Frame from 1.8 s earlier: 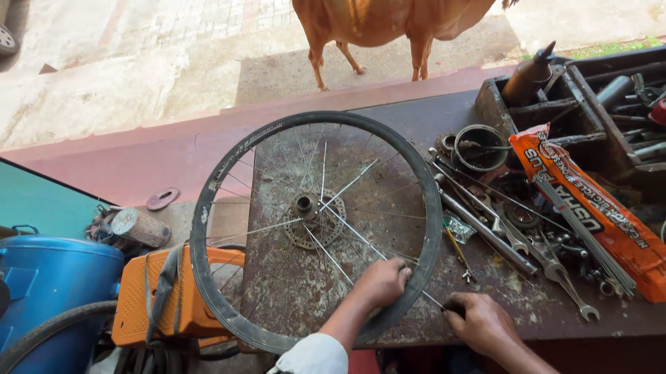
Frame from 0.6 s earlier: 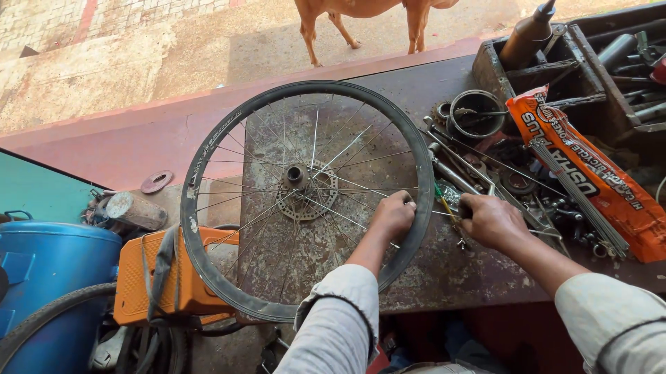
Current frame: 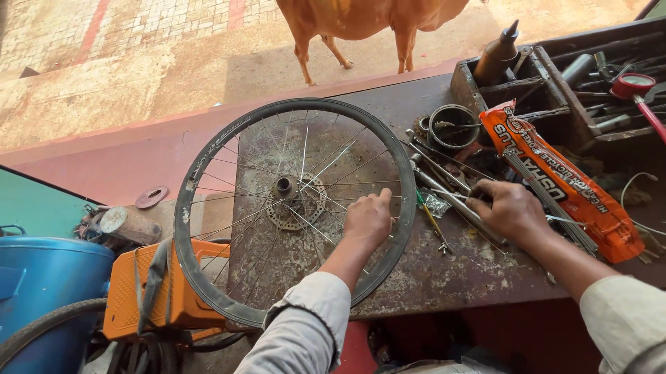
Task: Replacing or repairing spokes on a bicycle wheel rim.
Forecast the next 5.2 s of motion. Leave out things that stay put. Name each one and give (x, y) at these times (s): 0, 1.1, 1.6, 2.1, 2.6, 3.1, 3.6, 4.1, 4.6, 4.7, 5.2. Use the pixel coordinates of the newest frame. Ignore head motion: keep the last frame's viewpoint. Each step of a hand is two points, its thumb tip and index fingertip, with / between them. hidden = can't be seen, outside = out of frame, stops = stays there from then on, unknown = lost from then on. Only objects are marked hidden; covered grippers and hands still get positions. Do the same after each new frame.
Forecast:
bent metal spoke used as a tool: (499, 205) (457, 228) (486, 181) (483, 183) (479, 186) (462, 182) (467, 189) (436, 190) (397, 184) stops
left hand: (392, 217)/(382, 205) (402, 200)/(382, 188) unknown
right hand: (468, 201)/(473, 199) (440, 242)/(441, 237) (469, 193)/(465, 194) (473, 192)/(466, 194) (469, 194)/(465, 197) (457, 193)/(451, 194) (455, 200)/(450, 199) (411, 193)/(407, 191) (383, 185)/(378, 181) (383, 187)/(380, 178) (373, 181)/(370, 170)

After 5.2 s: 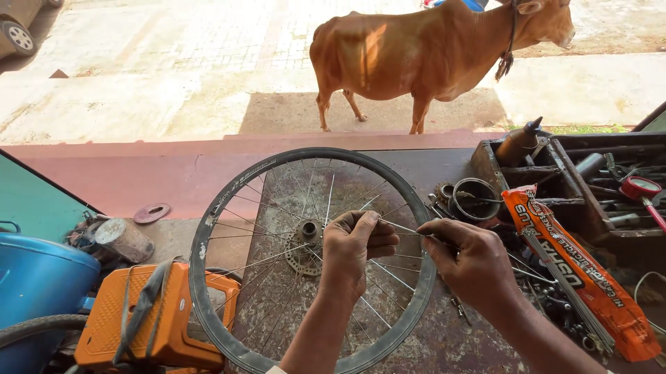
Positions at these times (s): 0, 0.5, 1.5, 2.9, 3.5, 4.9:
bent metal spoke used as a tool: (453, 245) (459, 249) (470, 262) (490, 262) (507, 294) (457, 361)
left hand: (371, 213)/(379, 220) (376, 213)/(383, 224) (399, 226)/(404, 234) (417, 237)/(419, 243) (405, 274)/(400, 275) (390, 309)/(389, 310)
right hand: (427, 242)/(423, 230) (431, 240)/(424, 229) (446, 259)/(443, 250) (456, 259)/(458, 250) (493, 291)/(494, 287) (452, 361)/(454, 353)

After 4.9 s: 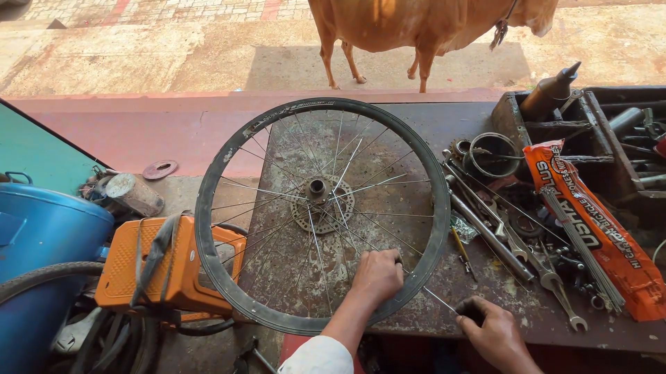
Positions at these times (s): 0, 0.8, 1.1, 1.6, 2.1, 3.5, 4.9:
bent metal spoke used as a tool: (463, 317) (462, 317) (463, 314) (462, 311) (471, 312) (485, 288) (489, 283)
left hand: (399, 266)/(397, 267) (398, 267)/(400, 270) (398, 267)/(398, 270) (398, 266)/(397, 266) (398, 266)/(397, 265) (413, 251)/(413, 250) (417, 253)/(419, 253)
right hand: (458, 317)/(461, 310) (453, 315)/(455, 311) (449, 307)/(451, 300) (451, 305)/(452, 297) (452, 303)/(450, 296) (467, 282)/(467, 275) (458, 275)/(462, 268)

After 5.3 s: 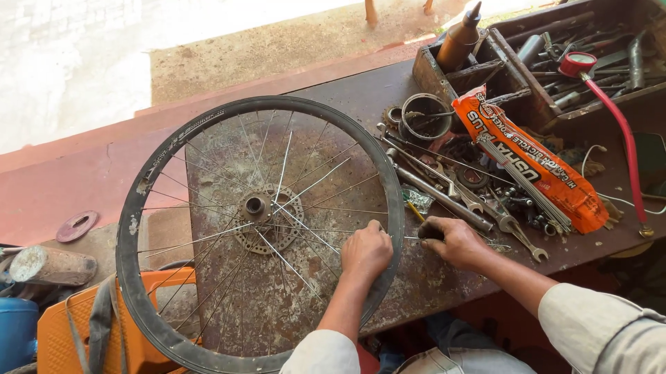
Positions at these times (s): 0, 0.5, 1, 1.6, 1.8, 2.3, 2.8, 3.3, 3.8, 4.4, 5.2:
bent metal spoke used as a tool: (447, 242) (449, 239) (450, 233) (446, 234) (442, 233) (439, 232) (430, 229) (432, 239) (427, 244) (430, 249) (430, 249)
right hand: (423, 243)/(423, 233) (423, 239)/(424, 230) (420, 236)/(421, 227) (415, 237)/(416, 228) (414, 235)/(414, 227) (413, 233)/(412, 221) (412, 231)/(410, 221) (413, 239)/(412, 230) (410, 247)/(410, 241) (417, 242)/(417, 238) (416, 253)/(415, 241)

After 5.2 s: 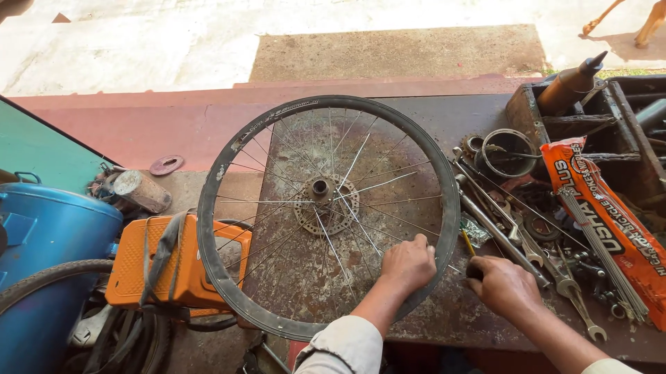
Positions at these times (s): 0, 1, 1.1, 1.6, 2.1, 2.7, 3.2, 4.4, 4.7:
bent metal spoke used as a tool: (484, 284) (483, 283) (484, 284) (482, 285) (479, 289) (486, 301) (529, 276) (485, 213) (478, 211)
left hand: (431, 248)/(423, 252) (430, 249)/(423, 254) (430, 249)/(422, 254) (429, 250)/(421, 251) (429, 251)/(421, 256) (423, 257)/(414, 261) (413, 275)/(406, 279) (438, 199)/(450, 213) (414, 197)/(416, 193)
right hand: (468, 282)/(470, 270) (471, 282)/(470, 274) (471, 285)/(473, 277) (470, 284)/(471, 278) (469, 288)/(470, 279) (478, 303)/(479, 288) (512, 275)/(517, 269) (454, 206)/(446, 207) (468, 208)/(460, 196)

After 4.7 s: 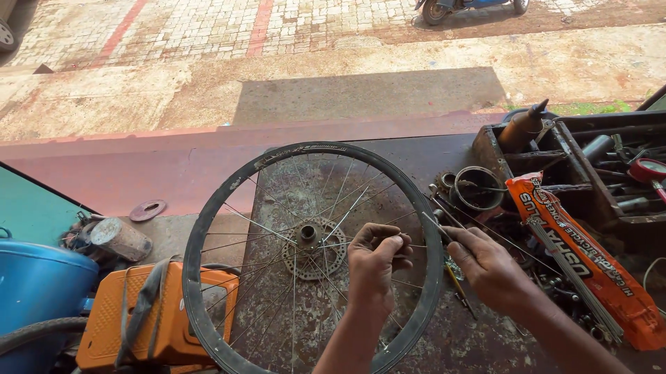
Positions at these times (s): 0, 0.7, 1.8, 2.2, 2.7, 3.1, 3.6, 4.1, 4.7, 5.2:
bicycle wheel: (311, 260) (311, 260) (311, 260) (311, 260) (311, 260) (311, 260) (311, 260) (311, 260) (322, 265) (325, 262)
bent metal spoke used as a tool: (458, 245) (445, 253) (452, 256) (454, 258) (454, 257) (457, 261) (456, 261) (456, 264) (507, 271) (506, 290)
shiny new spoke: (341, 244) (341, 244) (341, 244) (341, 244) (341, 244) (341, 244) (341, 244) (341, 244) (369, 241) (384, 240)
left hand: (399, 236)/(400, 231) (413, 242)/(422, 236) (385, 222)/(395, 219) (389, 223)/(399, 220) (385, 224)/(396, 222) (387, 225)/(397, 224) (388, 226)/(398, 223) (390, 228)/(401, 226) (343, 236)/(344, 248) (334, 239)/(348, 238)
right hand: (449, 243)/(440, 232) (425, 245)/(421, 241) (429, 250)/(430, 245) (431, 254)/(431, 245) (432, 252)/(434, 244) (435, 254)/(441, 250) (434, 257)/(438, 249) (434, 257)/(433, 251) (482, 273)/(482, 271) (496, 286)/(491, 289)

